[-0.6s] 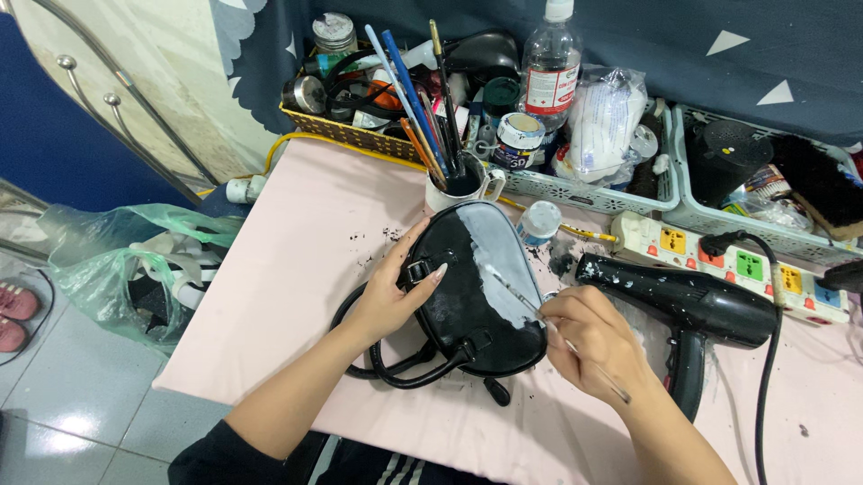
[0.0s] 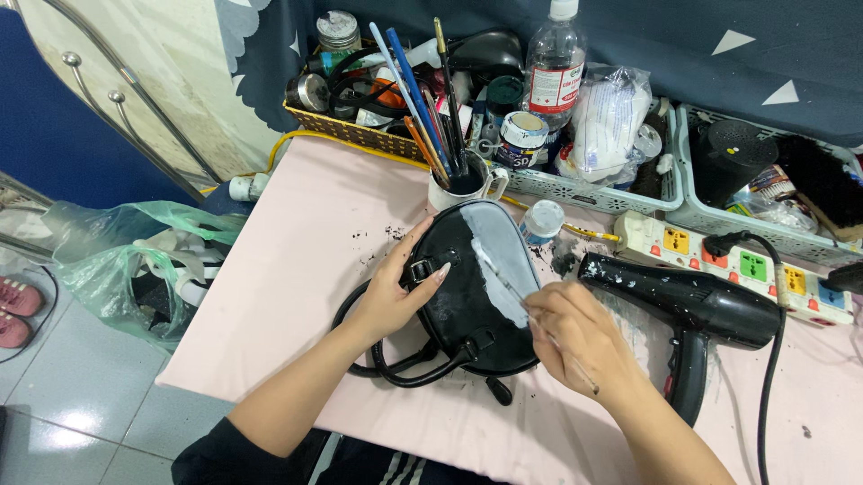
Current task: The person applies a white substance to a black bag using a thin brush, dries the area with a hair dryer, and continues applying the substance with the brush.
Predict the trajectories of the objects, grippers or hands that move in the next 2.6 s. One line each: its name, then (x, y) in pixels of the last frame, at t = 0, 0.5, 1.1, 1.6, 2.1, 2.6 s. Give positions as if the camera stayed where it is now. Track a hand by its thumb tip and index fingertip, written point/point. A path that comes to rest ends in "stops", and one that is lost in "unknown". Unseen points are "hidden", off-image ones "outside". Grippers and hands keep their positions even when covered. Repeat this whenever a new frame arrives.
thin paintbrush: (538, 322) (532, 316) (541, 318) (547, 321) (573, 336) (529, 301)
right hand: (532, 322)/(549, 322) (530, 317)/(543, 317) (541, 316)/(548, 317) (542, 313)/(556, 318) (557, 313)/(573, 319) (531, 321)/(541, 310)

